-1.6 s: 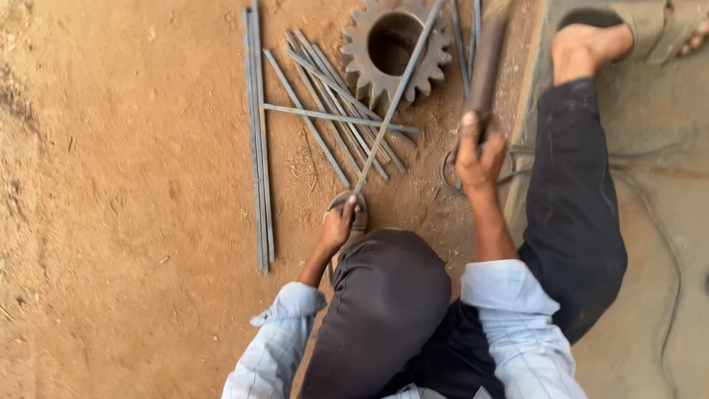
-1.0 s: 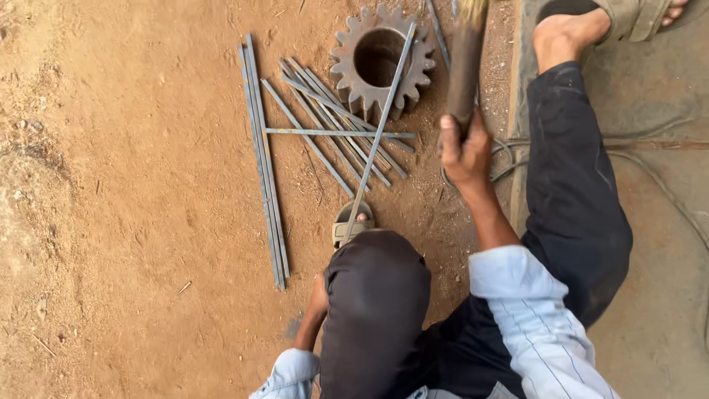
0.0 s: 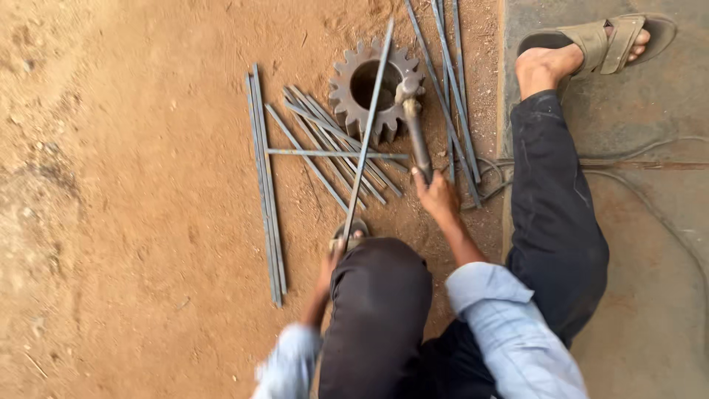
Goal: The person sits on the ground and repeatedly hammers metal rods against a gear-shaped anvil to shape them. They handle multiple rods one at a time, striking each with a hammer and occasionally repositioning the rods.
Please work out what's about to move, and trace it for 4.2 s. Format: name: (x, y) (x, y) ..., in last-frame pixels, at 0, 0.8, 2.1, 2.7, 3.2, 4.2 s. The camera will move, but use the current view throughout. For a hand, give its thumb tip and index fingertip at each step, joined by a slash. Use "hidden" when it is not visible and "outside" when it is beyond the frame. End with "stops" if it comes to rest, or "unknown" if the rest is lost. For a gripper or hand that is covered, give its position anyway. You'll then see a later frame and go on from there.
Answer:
wooden-handled hammer: (415, 127) (429, 168) (473, 92) (431, 121) (438, 161) (433, 124)
long square metal rod: (367, 135) (419, 71) (382, 149) (376, 117) (413, 63) (389, 102)
left hand: (342, 239)/(335, 235) (408, 75)/(444, 69) (348, 272)/(345, 271) (361, 203)/(371, 220) (406, 68)/(439, 69) (395, 150)/(409, 160)
right hand: (415, 170)/(427, 186) (420, 185)/(432, 189) (464, 147)/(453, 139) (429, 161)/(443, 174) (429, 174)/(441, 181) (436, 168)/(436, 183)

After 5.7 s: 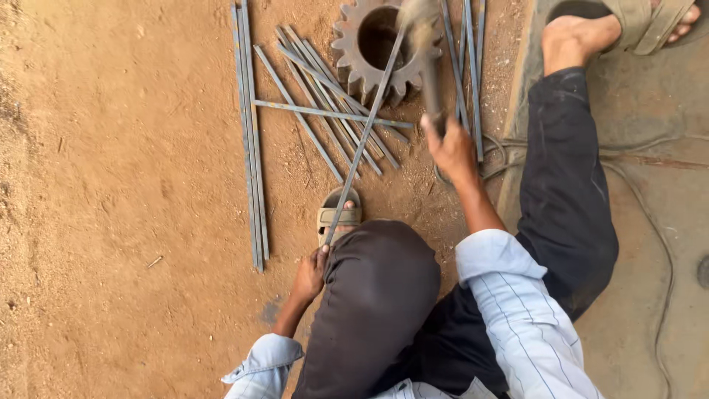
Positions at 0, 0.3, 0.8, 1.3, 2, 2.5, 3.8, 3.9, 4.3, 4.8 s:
wooden-handled hammer: (427, 67) (444, 80) (440, 140) (438, 148) (501, 57) (458, 66) (431, 54) (432, 53) (439, 144) (481, 73)
long square metal rod: (369, 127) (376, 100) (438, 10) (448, 22) (383, 114) (382, 114) (477, 47) (477, 46) (451, 49) (395, 87)
left hand: (325, 249)/(328, 255) (340, 211)/(348, 211) (433, 22)/(464, 29) (438, 31)/(469, 43) (331, 231)/(349, 238) (339, 220)/(351, 231) (457, 40)/(484, 51) (457, 39)/(484, 51) (430, 52)/(458, 61) (361, 176)/(360, 188)
right hand: (427, 116)/(433, 127) (433, 135)/(444, 145) (429, 145)/(438, 156) (426, 143)/(434, 154) (483, 121)/(468, 119) (438, 134)/(440, 142) (427, 146)/(431, 154) (427, 145)/(429, 154) (429, 140)/(427, 161) (469, 131)/(453, 138)

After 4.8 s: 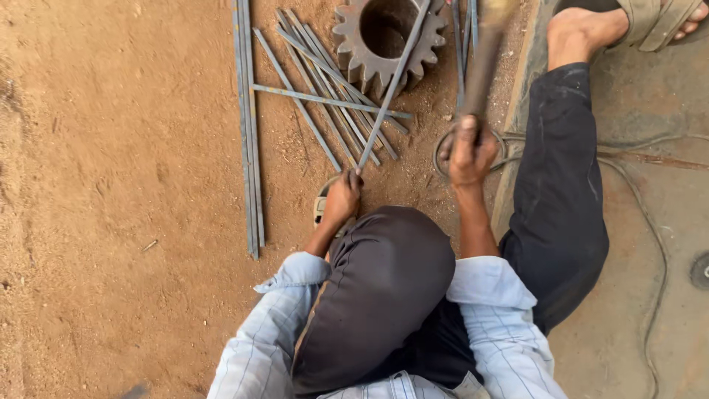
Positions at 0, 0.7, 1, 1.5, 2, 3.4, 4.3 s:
wooden-handled hammer: (484, 64) (433, 82) (441, 132) (438, 134) (435, 84) (447, 53) (446, 134)
long square metal rod: (397, 78) (404, 61) (457, 16) (460, 27) (418, 50) (429, 28) (441, 39)
left hand: (359, 166)/(358, 179) (385, 125)/(393, 142) (449, 18)/(486, 26) (451, 24)/(488, 38) (408, 69)/(427, 76) (416, 70)/(445, 72) (436, 45)/(462, 64)
right hand: (469, 124)/(453, 130) (431, 129)/(434, 148) (429, 133)/(432, 141) (427, 129)/(427, 146) (426, 129)/(424, 145) (433, 135)/(436, 150) (437, 133)/(437, 152)

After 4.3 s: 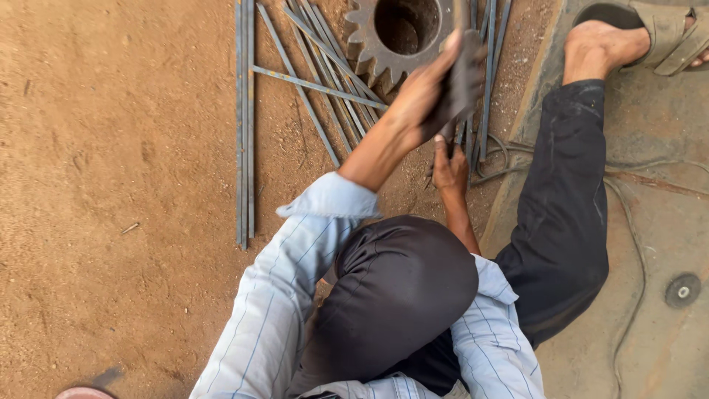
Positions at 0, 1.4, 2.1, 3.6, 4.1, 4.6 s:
wooden-handled hammer: (449, 135) (436, 64) (439, 65) (441, 119) (447, 59) (502, 73)
long square metal rod: (461, 39) (345, 123) (94, 146) (457, 11) (432, 33) (396, 69)
left hand: (456, 46)/(479, 67) (292, 231)/(291, 231) (102, 136)/(33, 125) (443, 11)/(471, 30) (426, 52)/(449, 60) (346, 160)/(342, 184)
right hand: (440, 134)/(437, 151) (428, 114)/(437, 123) (430, 113)/(431, 131) (431, 134)/(436, 144) (432, 129)/(438, 141) (480, 125)/(463, 133)

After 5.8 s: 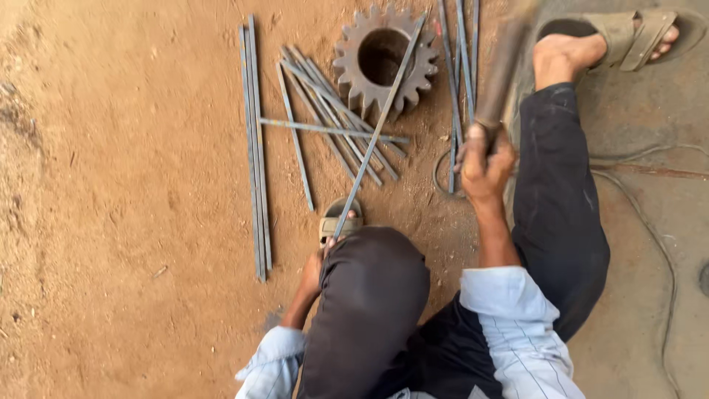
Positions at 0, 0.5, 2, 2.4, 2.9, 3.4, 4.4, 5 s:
wooden-handled hammer: (501, 72) (443, 93) (464, 82) (421, 97) (445, 76) (465, 66) (436, 151) (437, 154)
long square metal rod: (377, 135) (372, 145) (380, 119) (377, 129) (368, 147) (364, 157) (426, 30) (434, 36)
left hand: (333, 249)/(335, 250) (338, 265)/(341, 262) (339, 222)/(336, 228) (332, 239)/(332, 247) (317, 267)/(315, 270) (312, 272)/(310, 270) (423, 51)/(459, 49) (430, 45)/(470, 46)
right hand: (476, 135)/(470, 130) (428, 148)/(443, 153) (458, 144)/(447, 153) (427, 136)/(429, 148) (431, 124)/(435, 130) (442, 109)/(446, 108) (425, 159)/(436, 162) (428, 158)/(430, 169)

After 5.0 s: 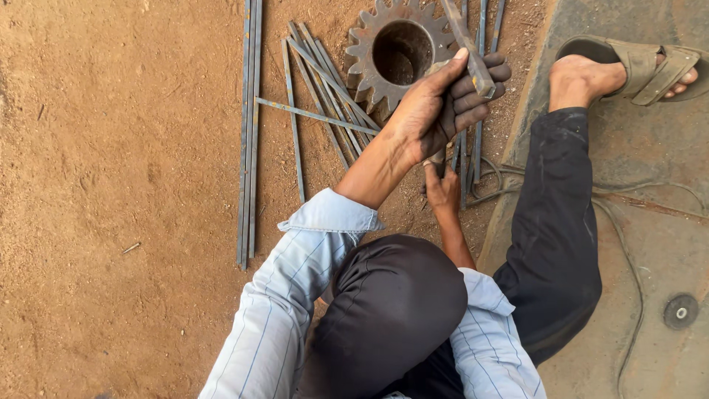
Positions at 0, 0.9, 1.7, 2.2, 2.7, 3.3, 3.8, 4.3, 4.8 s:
wooden-handled hammer: (438, 157) (547, 96) (441, 106) (447, 73) (447, 82) (471, 103) (448, 106) (451, 73) (443, 77)
long square metal rod: (463, 39) (396, 109) (424, 74) (489, 65) (452, 89) (403, 101) (408, 89) (489, 73) (480, 85)
left hand: (458, 48)/(498, 55) (346, 205)/(339, 206) (407, 106)/(431, 117) (476, 68)/(511, 76) (443, 110)/(465, 126) (368, 174)/(361, 199) (378, 163)/(383, 185) (476, 74)/(508, 78) (456, 79)/(495, 89)
right hand: (429, 161)/(428, 172) (506, 158)/(485, 141) (428, 159)/(431, 170) (427, 161)/(437, 165) (433, 160)/(430, 169) (445, 146)/(434, 160) (436, 157)/(445, 170) (431, 158)/(442, 166) (429, 160)/(437, 166)

